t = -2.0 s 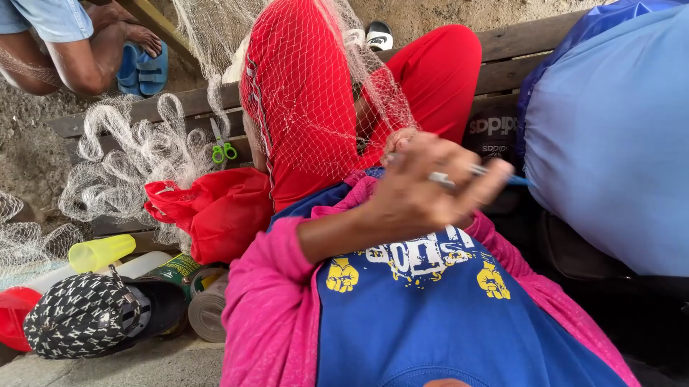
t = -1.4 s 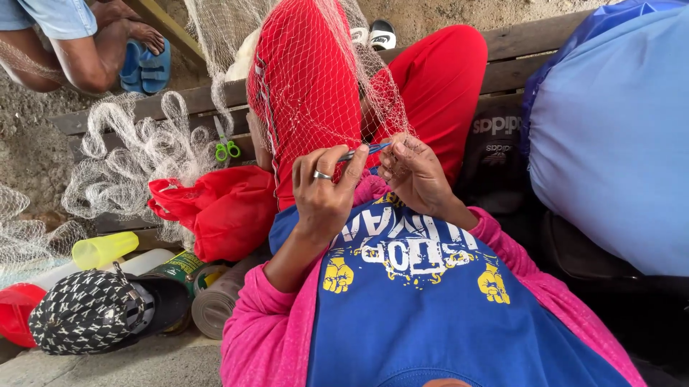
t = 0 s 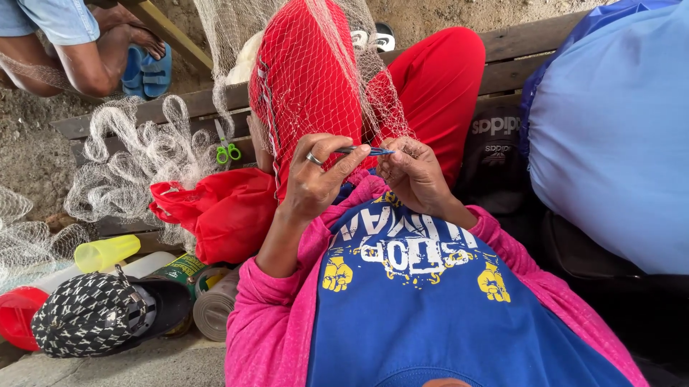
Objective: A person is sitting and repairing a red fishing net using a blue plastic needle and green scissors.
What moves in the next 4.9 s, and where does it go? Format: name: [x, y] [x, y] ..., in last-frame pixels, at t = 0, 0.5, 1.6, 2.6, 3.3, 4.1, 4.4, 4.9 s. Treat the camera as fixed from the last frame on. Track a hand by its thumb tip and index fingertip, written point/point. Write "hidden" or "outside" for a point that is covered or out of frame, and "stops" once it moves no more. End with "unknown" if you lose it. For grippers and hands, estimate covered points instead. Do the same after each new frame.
blue plastic netting needle: [355, 151] [381, 145] [367, 134] [324, 127] [367, 172] [399, 219] [407, 221] [428, 236]
left hand: [350, 152]/[366, 146] [374, 146]/[386, 144] [387, 136]/[393, 128] [356, 123]/[357, 133] [409, 202]/[406, 205] [411, 221]/[416, 224] [415, 226]/[422, 228] [442, 246]/[452, 247]
right hand: [393, 156]/[391, 156] [392, 150]/[393, 149] [382, 139]/[386, 136] [378, 143]/[379, 144] [382, 152]/[380, 154] [383, 135]/[383, 134] [385, 127]/[385, 126] [403, 115]/[396, 116]

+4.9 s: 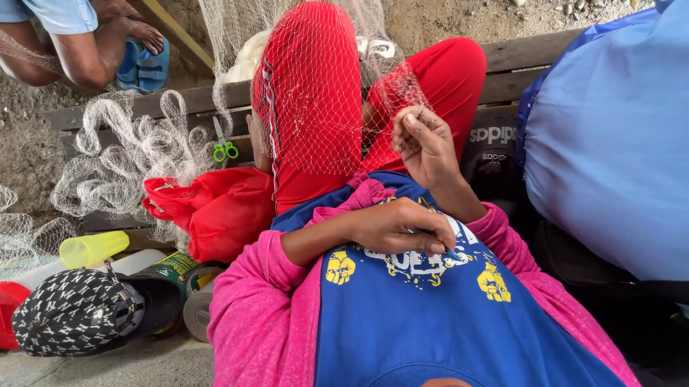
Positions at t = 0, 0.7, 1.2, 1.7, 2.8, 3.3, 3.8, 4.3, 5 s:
blue plastic netting needle: [431, 236] [468, 260] [493, 245] [529, 252] [378, 148] [373, 148] [382, 147] [386, 147] [301, 102]
left hand: [445, 247]/[455, 248] [482, 276]/[498, 277] [499, 250]/[516, 247] [530, 245]/[561, 264] [378, 146]/[391, 138] [370, 153]/[384, 139] [375, 152]/[386, 139] [384, 151]/[393, 135] [284, 99]/[295, 82]
right hand: [407, 117]/[400, 118] [399, 126]/[395, 127] [434, 112]/[427, 109] [413, 136]/[413, 131] [422, 132]/[423, 132] [420, 133]/[420, 132] [415, 136]/[414, 136] [413, 136]/[412, 134] [402, 135]/[399, 132]

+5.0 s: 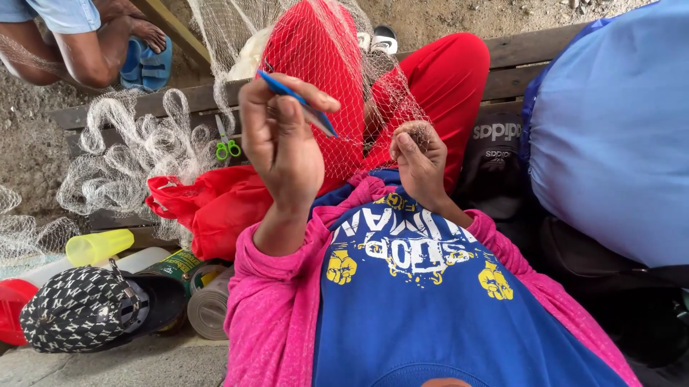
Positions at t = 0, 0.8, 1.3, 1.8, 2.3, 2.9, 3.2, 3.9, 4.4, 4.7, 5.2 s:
blue plastic netting needle: [298, 103] [276, 106] [332, 97] [309, 82] [232, 74] [285, 160] [183, 164] [258, 31] [243, 135] [307, 161] [375, 149]
white mesh fishing net: [342, 84] [338, 86] [341, 59] [345, 87] [326, 87] [321, 89] [292, 95] [290, 100] [294, 92] [271, 81] [271, 81]
left hand: [280, 100]/[292, 83] [277, 117]/[277, 102] [337, 111]/[345, 90] [304, 98]/[308, 75] [235, 82]/[232, 65] [308, 159]/[289, 131] [206, 150]/[206, 149] [255, 38]/[272, 25] [250, 144]/[250, 128] [319, 171]/[314, 153] [219, 121]/[218, 121]
right hand: [402, 134]/[399, 131] [405, 132]/[403, 132] [393, 136]/[396, 134] [403, 130]/[405, 133] [393, 137]/[394, 138] [421, 94]/[425, 88] [382, 130]/[384, 124] [341, 123]/[342, 125] [344, 130]/[358, 118] [319, 197]/[333, 143] [358, 134]/[348, 122]

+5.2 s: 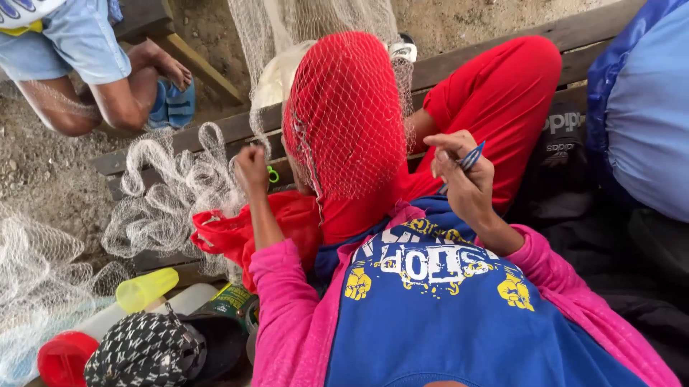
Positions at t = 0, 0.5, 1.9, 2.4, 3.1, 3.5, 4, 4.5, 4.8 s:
blue plastic netting needle: [463, 164] [437, 133] [459, 144] [479, 148] [478, 151] [475, 136] [436, 104] [410, 111] [428, 115]
green-handled scissors: [269, 171] [262, 169] [362, 218] [415, 180] [419, 171] [412, 173] [335, 183] [357, 186] [396, 174]
white mesh fishing net: [347, 99] [348, 98] [359, 99] [363, 98] [365, 99] [362, 97] [354, 97] stops
left hand: [264, 151]/[263, 151] [263, 175]/[253, 170] [371, 241]/[375, 198] [423, 203]/[425, 171] [422, 191]/[420, 159] [417, 197]/[420, 166] [360, 206]/[353, 171] [376, 209]/[374, 173] [400, 201]/[401, 170]
right hand: [441, 150]/[428, 138] [405, 136]/[401, 120] [426, 127]/[421, 123] [446, 128]/[444, 126] [452, 129]/[444, 124] [447, 119]/[438, 111] [405, 97]/[403, 92] [399, 93]/[393, 89] [414, 105]/[415, 102]

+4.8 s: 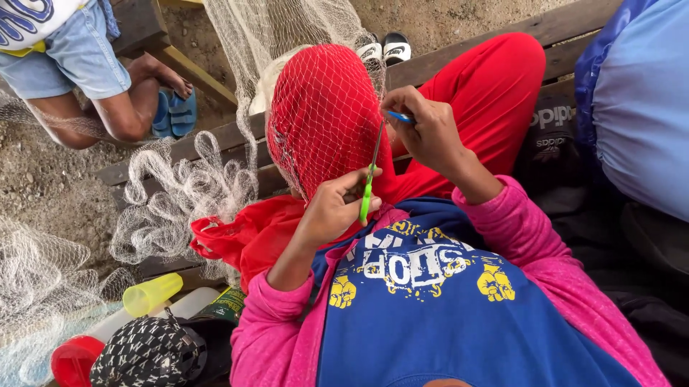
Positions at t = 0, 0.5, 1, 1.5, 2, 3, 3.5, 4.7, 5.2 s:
blue plastic netting needle: [402, 118] [425, 113] [430, 119] [434, 125] [432, 128] [444, 129] [450, 131] [360, 141] [351, 146]
green-handled scissors: [371, 177] [373, 173] [376, 172] [380, 171] [381, 169] [291, 208] [137, 263] [226, 165] [233, 187]
white mesh fishing net: [325, 105] [326, 105] [328, 106] [330, 106] [332, 105] [320, 119] [304, 141] [285, 122] [273, 123]
left hand: [378, 204]/[379, 173] [368, 197]/[369, 162] [369, 195]/[372, 162] [372, 195]/[378, 162] [374, 193]/[379, 161] [301, 203]/[280, 188] [172, 244]/[137, 245] [237, 167]/[220, 157] [241, 181]/[222, 177]
right hand: [388, 108]/[387, 106] [398, 118]/[397, 113] [406, 118]/[403, 117] [405, 120]/[404, 117] [404, 122]/[404, 119] [387, 61]/[379, 72] [455, 97]/[418, 106] [338, 133]/[343, 131] [331, 139]/[337, 133]

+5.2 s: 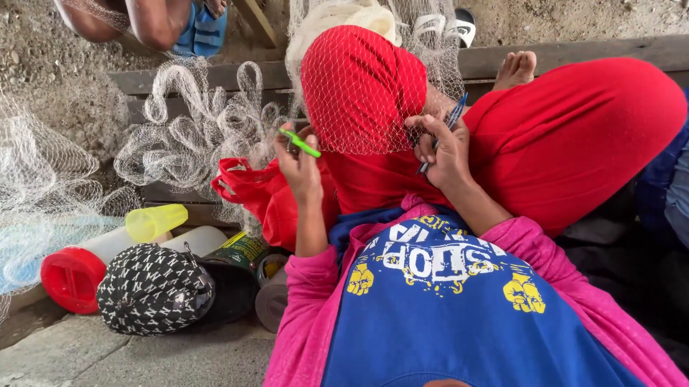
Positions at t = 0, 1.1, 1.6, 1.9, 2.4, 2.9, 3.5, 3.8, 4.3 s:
blue plastic netting needle: [445, 130] [481, 116] [469, 127] [477, 117] [461, 116] [437, 116] [438, 103] [442, 99] [443, 94]
green-handled scissors: [297, 139] [327, 153] [330, 148] [309, 138] [300, 85] [292, 59] [318, 110] [367, 111] [370, 122]
white mesh fishing net: [366, 81] [388, 77] [385, 78] [386, 81] [379, 79] [373, 76] [375, 71] stops
left hand: [309, 135]/[287, 125] [336, 144]/[316, 136] [344, 150]/[330, 131] [318, 151]/[310, 127] [311, 92]/[292, 79] [291, 60]/[285, 47] [329, 111]/[310, 86] [377, 128]/[371, 97] [365, 140]/[365, 108]
right hand: [426, 116]/[432, 112] [458, 103]/[472, 109] [445, 134]/[450, 121] [451, 116]/[460, 119] [437, 114]/[449, 120] [412, 119]/[427, 127] [419, 104]/[426, 103] [425, 92]/[417, 95] [406, 103]/[409, 98]

